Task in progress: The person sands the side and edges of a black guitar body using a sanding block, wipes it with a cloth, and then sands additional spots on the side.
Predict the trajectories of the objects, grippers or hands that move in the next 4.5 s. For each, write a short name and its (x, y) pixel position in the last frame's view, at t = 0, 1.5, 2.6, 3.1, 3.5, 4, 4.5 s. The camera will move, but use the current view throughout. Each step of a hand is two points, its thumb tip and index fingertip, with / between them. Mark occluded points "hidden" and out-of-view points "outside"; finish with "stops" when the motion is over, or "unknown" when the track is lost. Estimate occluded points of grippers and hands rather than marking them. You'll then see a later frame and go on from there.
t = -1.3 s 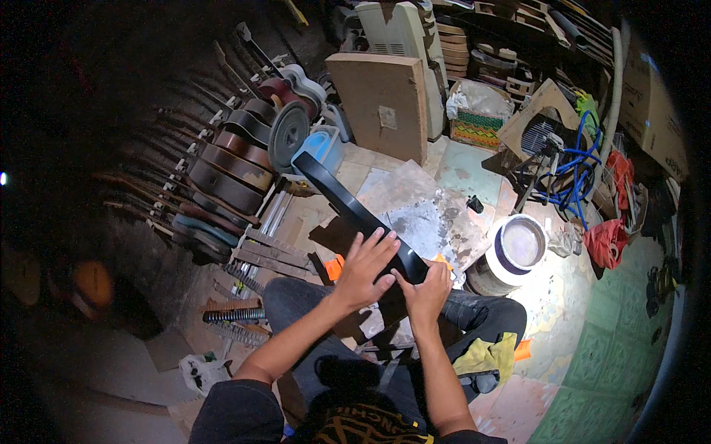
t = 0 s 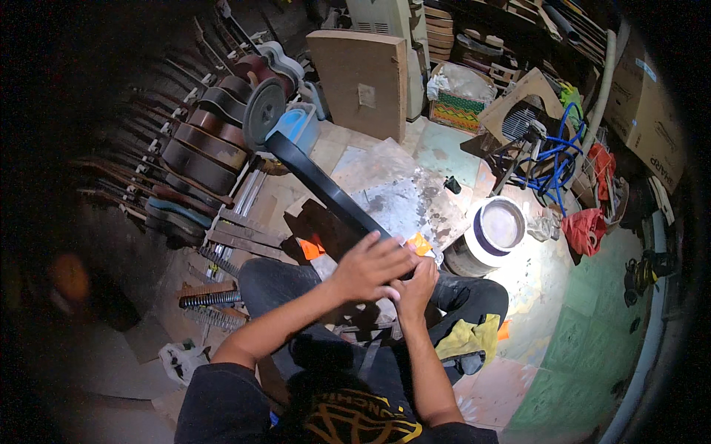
black guitar body: (339, 204) (356, 196) (368, 200) (365, 201) (357, 201) (359, 202) (369, 200)
orange and black sanding block: (418, 244) (418, 244) (415, 244) (402, 251) (386, 248) (367, 224) (512, 214)
left hand: (400, 295)/(410, 255) (269, 195)/(272, 202) (336, 205)/(321, 199) (357, 218)/(348, 185) (349, 220)/(346, 204) (357, 233)/(342, 209) (361, 219)/(340, 190)
right hand: (386, 272)/(408, 258) (435, 167)/(444, 165) (421, 257)/(428, 253) (405, 257)/(421, 251) (387, 259)/(397, 253) (393, 244)/(380, 220) (512, 222)/(519, 219)

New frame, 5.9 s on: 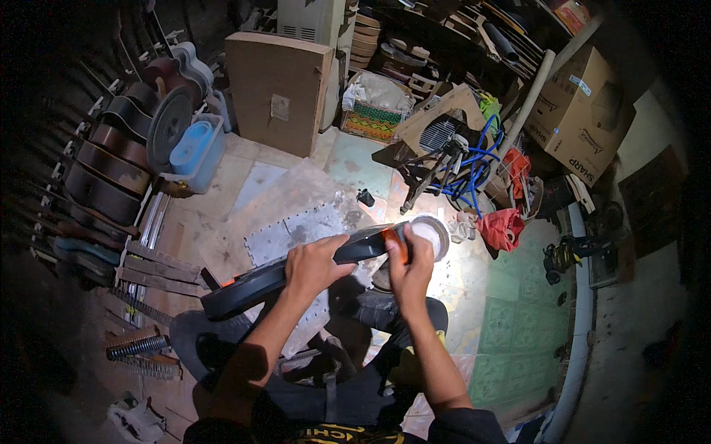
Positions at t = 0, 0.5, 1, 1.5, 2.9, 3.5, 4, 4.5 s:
black guitar body: (306, 266) (291, 267) (291, 266) (291, 261) (300, 251) (318, 250) stops
orange and black sanding block: (398, 242) (380, 241) (385, 236) (366, 236) (394, 221) (397, 240) (381, 251) (398, 238)
left hand: (351, 267)/(345, 237) (352, 260)/(342, 232) (358, 257)/(350, 230) (353, 245)/(343, 223) (348, 249)/(335, 225) (332, 265)/(325, 238) stops
right hand: (392, 243)/(409, 227) (380, 242)/(394, 227) (380, 240)/(393, 218) (364, 238)/(375, 220) (387, 220)/(401, 208) (388, 238)/(391, 235) (384, 247)/(394, 238) (387, 242)/(396, 231)

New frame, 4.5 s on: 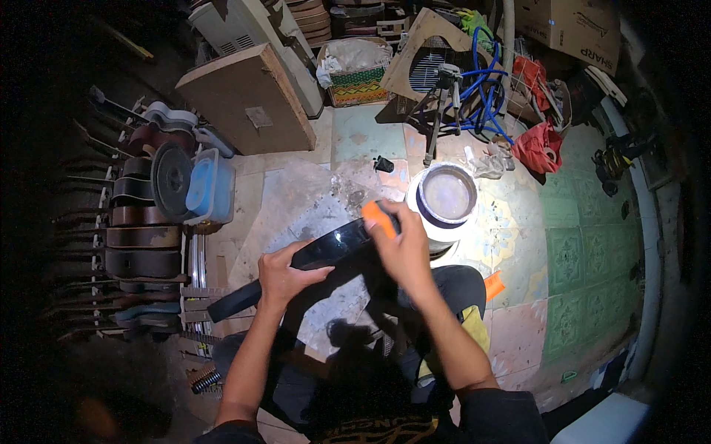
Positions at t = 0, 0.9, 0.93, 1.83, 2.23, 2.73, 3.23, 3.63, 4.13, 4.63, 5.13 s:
black guitar body: (307, 258) (296, 268) (297, 269) (305, 277) (309, 273) (306, 271) (314, 259) (312, 247) (305, 250) (318, 252) (315, 256)
orange and black sanding block: (381, 219) (370, 224) (353, 238) (362, 254) (401, 224) (378, 245) (385, 222) (384, 224) (371, 233) (383, 223) (386, 224)
left hand: (326, 269)/(311, 243) (338, 264)/(323, 241) (337, 265)/(323, 242) (346, 272)/(339, 243) (349, 275)/(342, 244) (342, 276)/(332, 247) (335, 270)/(323, 242) (322, 259)/(309, 236) (310, 264)/(294, 240) (318, 269)/(301, 244) (317, 270)/(304, 243)
right hand: (367, 228)/(379, 211) (359, 237)/(370, 213) (349, 248)/(359, 221) (354, 266)/(370, 242) (390, 225)/(398, 212) (372, 244)/(385, 224) (377, 222)/(383, 210) (376, 223)/(382, 213) (364, 231)/(371, 219) (376, 223)/(381, 217) (378, 223)/(384, 217)

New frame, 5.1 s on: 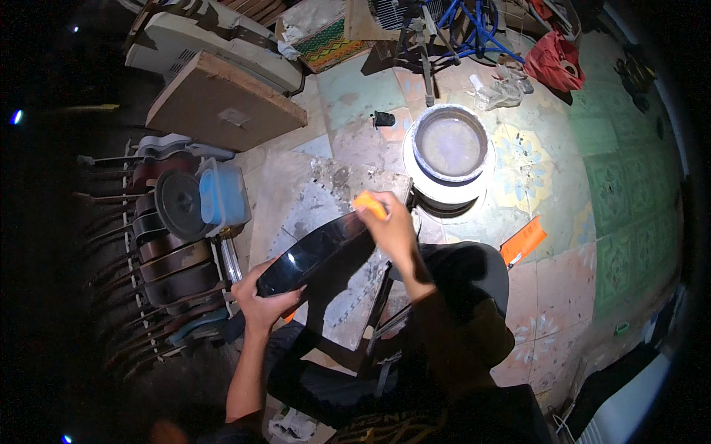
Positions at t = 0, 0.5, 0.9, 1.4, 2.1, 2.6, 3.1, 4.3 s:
black guitar body: (291, 269) (283, 276) (291, 277) (286, 280) (289, 271) (287, 278) (293, 278) (290, 295)
orange and black sanding block: (371, 205) (345, 235) (382, 225) (351, 253) (374, 235) (361, 245) (383, 217) (378, 228)
left hand: (297, 283)/(276, 259) (296, 286)/(276, 260) (298, 290)/(281, 262) (297, 290)/(281, 264) (298, 287)/(281, 262) (296, 290)/(278, 265) (299, 291)/(282, 265) (316, 301)/(296, 272)
right hand: (359, 209)/(368, 197) (331, 237)/(342, 212) (371, 225)/(381, 211) (338, 256)/(351, 231) (361, 233)/(375, 219) (348, 245)/(363, 225) (370, 215)/(377, 208) (366, 229)/(377, 216)

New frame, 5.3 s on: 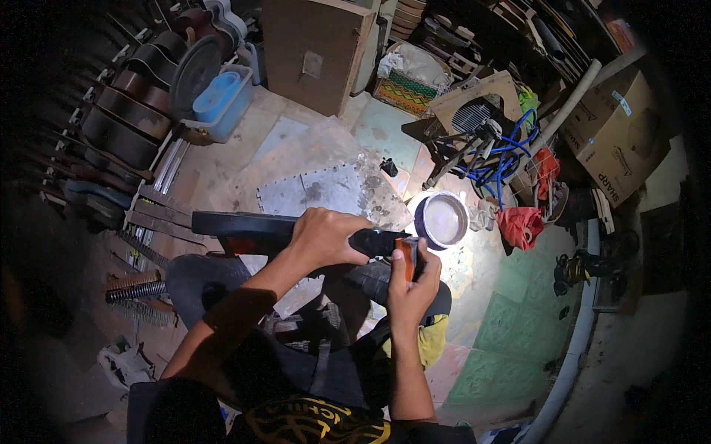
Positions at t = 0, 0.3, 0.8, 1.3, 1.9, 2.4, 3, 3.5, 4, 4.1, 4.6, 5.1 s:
black guitar body: (302, 235) (302, 234) (299, 233) (302, 235) (300, 238) (306, 240) (312, 240) (320, 239) (326, 233) (328, 228) stops
orange and black sanding block: (408, 258) (402, 253) (387, 249) (404, 237) (372, 252) (404, 248) (394, 259) (409, 241) (397, 232) (397, 226) (387, 237) (391, 235)
left hand: (359, 258)/(366, 226) (364, 258)/(369, 228) (366, 248)/(365, 226) (367, 248)/(370, 234) (359, 254)/(368, 231) (356, 262)/(364, 233) (347, 263)/(355, 232) (342, 258)/(352, 229) (339, 253)/(347, 222) (340, 247)/(349, 217) (332, 242)/(336, 213) (333, 244)/(337, 214)
right hand: (400, 252)/(418, 247) (393, 251)/(416, 239) (380, 251)/(400, 233) (392, 244)/(404, 226) (367, 258)/(380, 235) (397, 245)/(415, 236) (388, 255)/(408, 245) (404, 237)/(412, 233) (395, 227)/(398, 225) (394, 221)/(396, 220) (381, 233)/(385, 233) (387, 231)/(390, 228)

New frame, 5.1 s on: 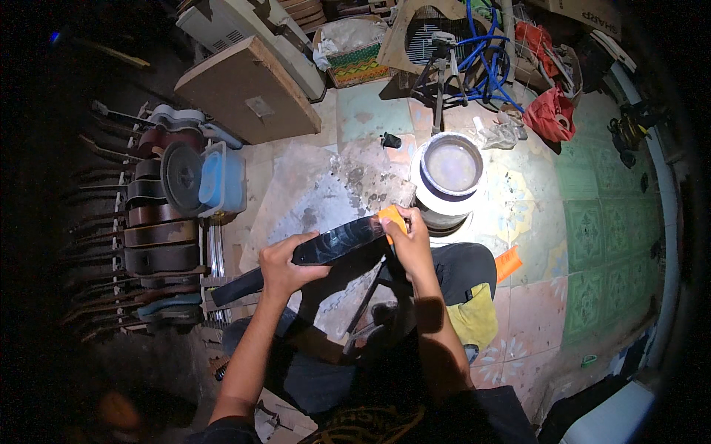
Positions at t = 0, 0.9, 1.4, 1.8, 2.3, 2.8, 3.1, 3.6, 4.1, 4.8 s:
black guitar body: (307, 253) (295, 266) (291, 261) (295, 260) (291, 263) (299, 264) (308, 253) (305, 224) (264, 203) (306, 217)
orange and black sanding block: (393, 220) (375, 238) (327, 234) (315, 236) (319, 235) (368, 229) (413, 218) (413, 217) (400, 189) (383, 199)
left hand: (326, 263)/(313, 237) (346, 262)/(331, 231) (347, 243)/(334, 227) (342, 238)/(338, 230) (345, 245)/(336, 230) (349, 256)/(333, 228) (338, 261)/(324, 231) (307, 243)/(287, 216) (239, 254)/(206, 236) (295, 266)/(267, 246)
right hand: (384, 219)/(391, 212) (374, 234)/(391, 218) (347, 233)/(355, 207) (345, 222)/(344, 195) (350, 232)/(348, 206) (367, 226)/(387, 207) (403, 216)/(407, 218) (412, 208)/(416, 204) (404, 176)/(404, 184) (456, 233)/(477, 210)

